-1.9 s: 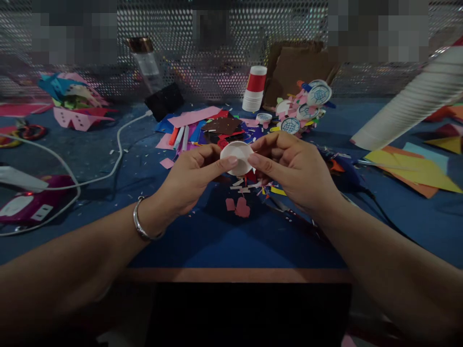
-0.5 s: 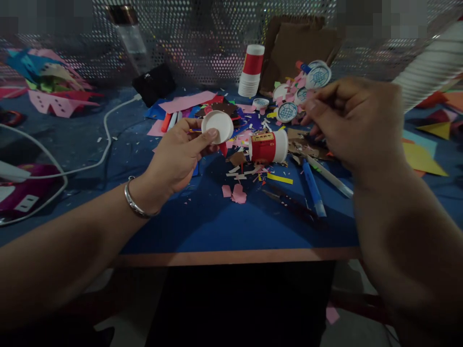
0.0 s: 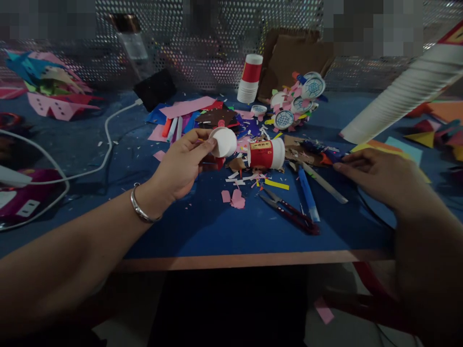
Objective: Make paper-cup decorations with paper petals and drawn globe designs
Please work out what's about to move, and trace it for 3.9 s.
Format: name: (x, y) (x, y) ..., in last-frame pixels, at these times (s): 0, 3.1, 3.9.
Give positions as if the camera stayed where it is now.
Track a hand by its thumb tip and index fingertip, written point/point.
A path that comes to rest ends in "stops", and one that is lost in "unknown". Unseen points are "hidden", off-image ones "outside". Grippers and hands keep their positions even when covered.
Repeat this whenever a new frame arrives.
blue hot glue gun: (331, 154) (331, 154) (333, 144)
left hand: (217, 141)/(217, 136) (232, 143)/(222, 139) (229, 144)/(223, 141)
right hand: (337, 167)/(344, 166) (356, 146)/(368, 151) (331, 157)/(342, 155)

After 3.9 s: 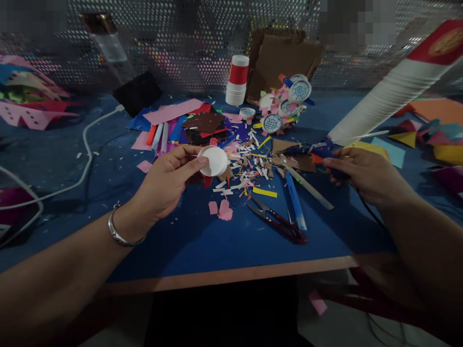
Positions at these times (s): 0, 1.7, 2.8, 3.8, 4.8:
white paper cup base with red tabs: (213, 161) (214, 163) (215, 167) stops
blue hot glue gun: (318, 152) (383, 125) (296, 148) (294, 162) (297, 163)
right hand: (318, 162)/(328, 160) (375, 137)/(379, 144) (275, 169)/(274, 166) (273, 178)/(277, 188) (276, 178)/(279, 186)

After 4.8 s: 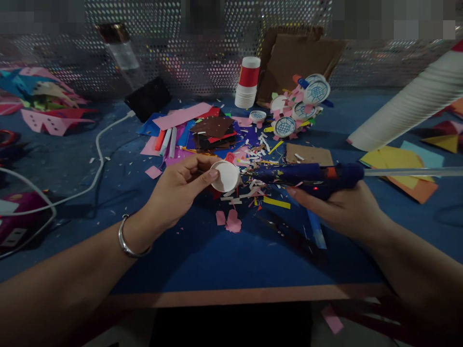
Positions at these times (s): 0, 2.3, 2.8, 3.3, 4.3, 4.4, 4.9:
white paper cup base with red tabs: (225, 176) (227, 170) (222, 162) (224, 165) (227, 169) (226, 169) (225, 165)
blue hot glue gun: (318, 177) hidden (335, 156) (360, 177) (367, 162) (362, 161) (341, 180)
left hand: (225, 170)/(222, 164) (223, 173)/(221, 165) (214, 169)/(213, 162) (215, 171)/(213, 164) (219, 174)/(214, 165) (220, 174)/(215, 164) (217, 169)/(211, 162)

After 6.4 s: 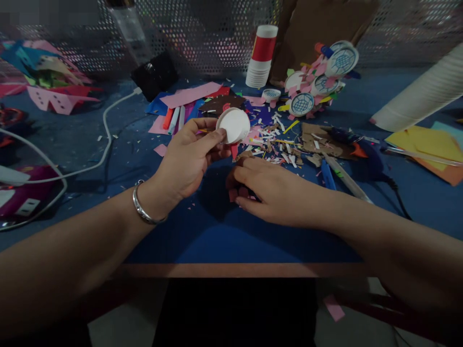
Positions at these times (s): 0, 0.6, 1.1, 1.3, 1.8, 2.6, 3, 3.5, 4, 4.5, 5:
white paper cup base with red tabs: (233, 126) (236, 128) (233, 126) (235, 128) (236, 129) (247, 142) (249, 144) (251, 145) (225, 116) (231, 122) (235, 132)
pink paper petal: (233, 195) hidden hidden hidden (264, 159) (265, 139) (267, 140) (272, 145) (242, 111) (249, 120) (255, 134)
left hand: (225, 133)/(219, 124) (227, 133)/(221, 125) (227, 131)/(219, 123) (228, 134)/(220, 125) (231, 142)/(228, 128) (242, 157)/(240, 138) (246, 161)/(243, 140) (245, 159)/(245, 140) (219, 136)/(218, 120) (225, 140)/(223, 118) (230, 143)/(226, 130)
right hand: (240, 195)/(233, 196) (237, 195)/(232, 194) (237, 195)/(233, 194) (237, 194)/(234, 197) (252, 164)/(257, 154) (262, 147)/(273, 146) (263, 150)/(273, 144) (264, 146)/(273, 137) (247, 189)/(245, 186) (244, 198)/(242, 195) (244, 197)/(246, 200)

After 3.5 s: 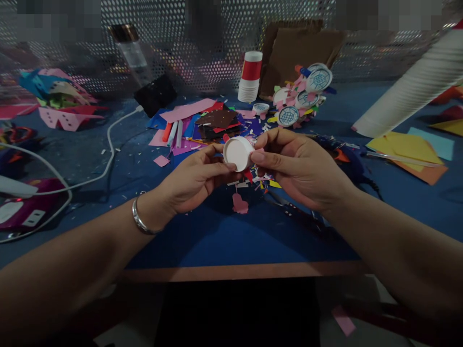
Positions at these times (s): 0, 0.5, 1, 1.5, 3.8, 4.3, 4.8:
white paper cup base with red tabs: (238, 154) (216, 130) (222, 136) (226, 143) (220, 173) stops
pink paper petal: (257, 154) (232, 125) (239, 133) (245, 145) hidden hidden hidden
pink paper petal: (237, 200) (237, 200) hidden hidden (242, 182) (237, 180) (242, 178)
left hand: (237, 167)/(236, 150) (213, 147)/(211, 134) (218, 150)/(216, 131) (223, 153)/(219, 141) (131, 83)/(128, 79) (216, 155)/(204, 156) (246, 173)/(239, 182)
right hand: (248, 155)/(258, 147) (241, 195)/(239, 191) (238, 204)/(237, 200) (239, 202)/(240, 205) (241, 185)/(238, 188) (247, 181)/(241, 181) (255, 182)/(242, 173)

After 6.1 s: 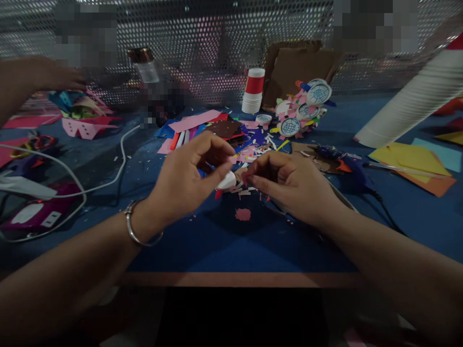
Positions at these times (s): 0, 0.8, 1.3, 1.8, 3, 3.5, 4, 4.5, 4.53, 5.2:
white paper cup base with red tabs: (226, 180) (223, 169) (222, 168) (219, 166) (235, 175) (235, 176) (236, 174) (239, 178) stops
pink paper petal: hidden (228, 178) (225, 177) (234, 166) hidden hidden hidden hidden hidden hidden
pink paper petal: (245, 176) (253, 167) (252, 167) (254, 166) (252, 167) (251, 167) (243, 173) (242, 167) (242, 165) (246, 161)
left hand: (232, 167)/(230, 159) (216, 165)/(210, 169) (223, 173)/(221, 152) (225, 170)/(222, 160) (224, 182)/(225, 180) (224, 181)/(226, 181) (228, 179)/(228, 175) (237, 189)/(233, 178) (237, 189)/(233, 178) (239, 193)/(240, 179)
right hand: (245, 179)/(248, 180) (242, 171)/(252, 170) (243, 169)/(253, 168) (246, 170)/(254, 165) (246, 173)/(254, 168) (243, 176)/(253, 166) (253, 163)/(259, 160) (250, 167)/(250, 170) (252, 165)/(251, 168) (254, 160)/(253, 166)

